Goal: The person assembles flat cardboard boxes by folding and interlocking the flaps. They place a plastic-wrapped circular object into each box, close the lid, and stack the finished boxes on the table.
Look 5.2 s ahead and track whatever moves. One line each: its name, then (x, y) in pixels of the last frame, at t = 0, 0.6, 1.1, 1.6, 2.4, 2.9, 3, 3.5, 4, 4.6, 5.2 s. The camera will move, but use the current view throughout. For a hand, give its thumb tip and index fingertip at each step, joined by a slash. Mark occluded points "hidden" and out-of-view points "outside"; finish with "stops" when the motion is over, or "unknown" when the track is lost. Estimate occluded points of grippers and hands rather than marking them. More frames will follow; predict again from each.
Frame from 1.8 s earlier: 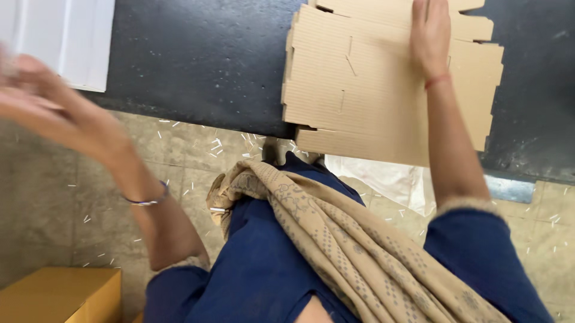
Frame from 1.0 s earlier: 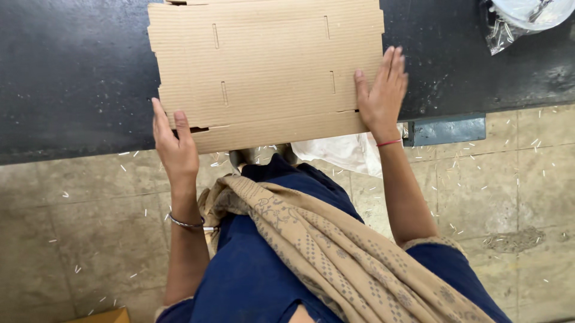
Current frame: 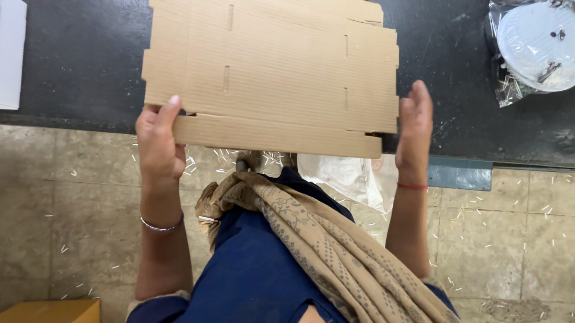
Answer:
white and brown folding cardboard box: (283, 61) (287, 68) (296, 72) (308, 43) (299, 85) (296, 90) (296, 89) (288, 85) (291, 84) (287, 97) (290, 83)
left hand: (179, 103)/(181, 93) (208, 114)/(201, 101) (297, 129)/(279, 94) (240, 19)/(250, 18) (244, 36)/(228, 4) (274, 51)/(273, 34) (276, 47)/(274, 38) outside/(255, 15) outside/(214, 5) (264, 176)/(258, 147) (181, 136)/(186, 106)
right hand: (404, 104)/(413, 87) (371, 119)/(376, 98) (291, 123)/(316, 92) (373, 28)/(360, 28) (343, 56)/(371, 41) (329, 53)/(336, 30) (323, 53)/(331, 34) (303, 42)/(312, 35) (416, 9)/(374, 27) (308, 180)/(315, 166) (306, 138)/(295, 134)

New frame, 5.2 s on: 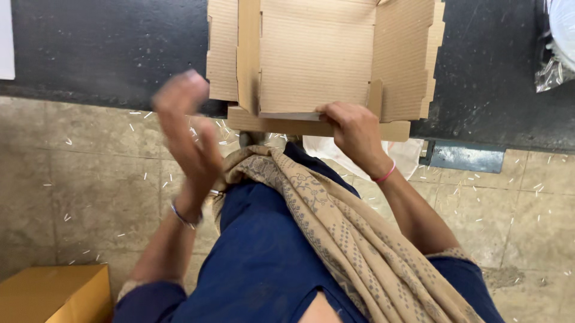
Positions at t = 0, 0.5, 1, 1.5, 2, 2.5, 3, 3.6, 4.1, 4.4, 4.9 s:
white and brown folding cardboard box: (316, 56) (319, 44) (320, 42) (338, 49) (338, 50) (344, 51) (349, 50) (357, 29) (378, 26) (373, 23) (307, 13)
left hand: (208, 118)/(211, 83) outside outside (300, 10)/outside (292, 1)/outside (298, 2)/outside (301, 3)/outside (294, 30)/(270, 9) (342, 67)/(330, 50) (331, 58)/(324, 49) (316, 60)/(311, 48)
right hand: (329, 118)/(318, 113) (335, 109)/(324, 105) (335, 110)/(325, 107) (343, 114)/(330, 110) (342, 112)/(332, 109) (299, 103)/(311, 85) outside/(302, 0) (328, 92)/(324, 66) (349, 74)/(352, 72) (339, 72)/(350, 73) (414, 58)/(398, 34)

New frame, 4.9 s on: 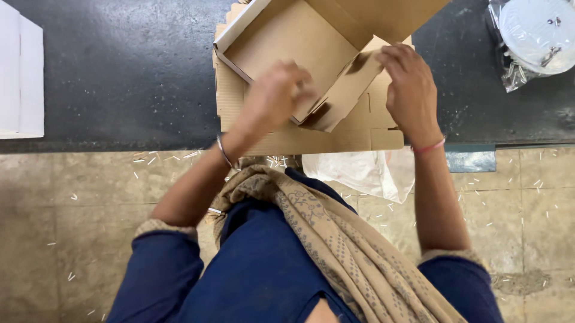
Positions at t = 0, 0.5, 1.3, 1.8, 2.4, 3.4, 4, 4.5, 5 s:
white and brown folding cardboard box: (296, 54) (315, 55) (319, 54) (312, 54) (308, 54) (297, 54) (303, 78) (303, 70) (304, 72)
plastic-wrapped white round light: (537, 34) (537, 34) (537, 34) (537, 34) (537, 34) (527, 46) (299, 68) (303, 76) (303, 76)
left hand: (309, 90)/(303, 82) (314, 109)/(296, 110) (307, 92)/(300, 64) (321, 108)/(312, 98) (346, 109)/(336, 81) (308, 117)/(309, 100) (271, 124)/(264, 112) unknown
right hand: (393, 79)/(377, 61) (383, 100)/(370, 85) (371, 79)/(351, 56) (342, 106)/(342, 87) (355, 81)/(366, 59) (512, 65)/(529, 41) (319, 108)/(318, 79) outside (395, 10)/outside

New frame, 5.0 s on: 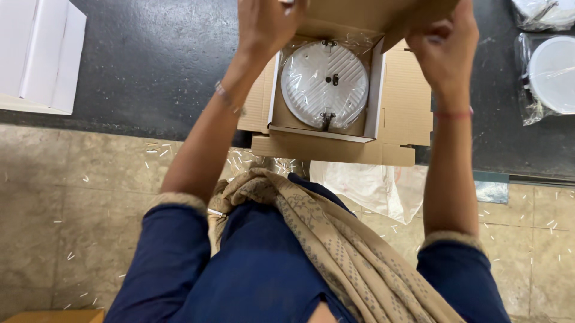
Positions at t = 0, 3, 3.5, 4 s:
white and brown folding cardboard box: (325, 81) (362, 22) (353, 24) (366, 35)
right hand: (421, 31)/(429, 6) (478, 1)/outside (413, 46)/(428, 25) (414, 87)/(396, 92)

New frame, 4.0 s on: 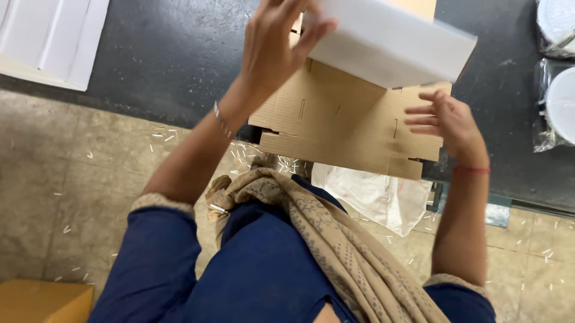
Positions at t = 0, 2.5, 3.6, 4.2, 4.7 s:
white and brown folding cardboard box: (349, 103) (356, 97) (347, 94) (355, 94) (352, 88)
left hand: (324, 29)/(306, 14) (125, 54)/(82, 32) (257, 97)/(245, 81) (268, 106)/(261, 90) (286, 109)/(282, 90)
right hand: (429, 100)/(409, 104) (370, 48)/(391, 29) (400, 135)/(437, 122) (406, 131)/(440, 119) (407, 133)/(441, 119)

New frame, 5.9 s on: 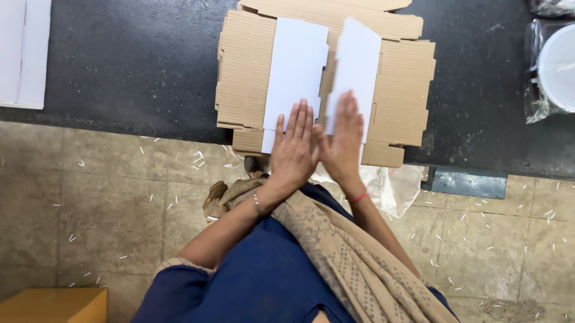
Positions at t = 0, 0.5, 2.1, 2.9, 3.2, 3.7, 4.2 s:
white and brown folding cardboard box: (323, 83) (332, 71) (320, 85) (319, 89) (321, 81) (330, 71) (325, 75)
left hand: (318, 140)/(306, 104) (258, 22)/(266, 19) unknown
right hand: (317, 126)/(346, 94) (410, 39)/(391, 38) (453, 55)/(413, 48) (305, 171)/(305, 146) (316, 152)/(309, 134) (332, 127)/(324, 124) (329, 128)/(320, 124)

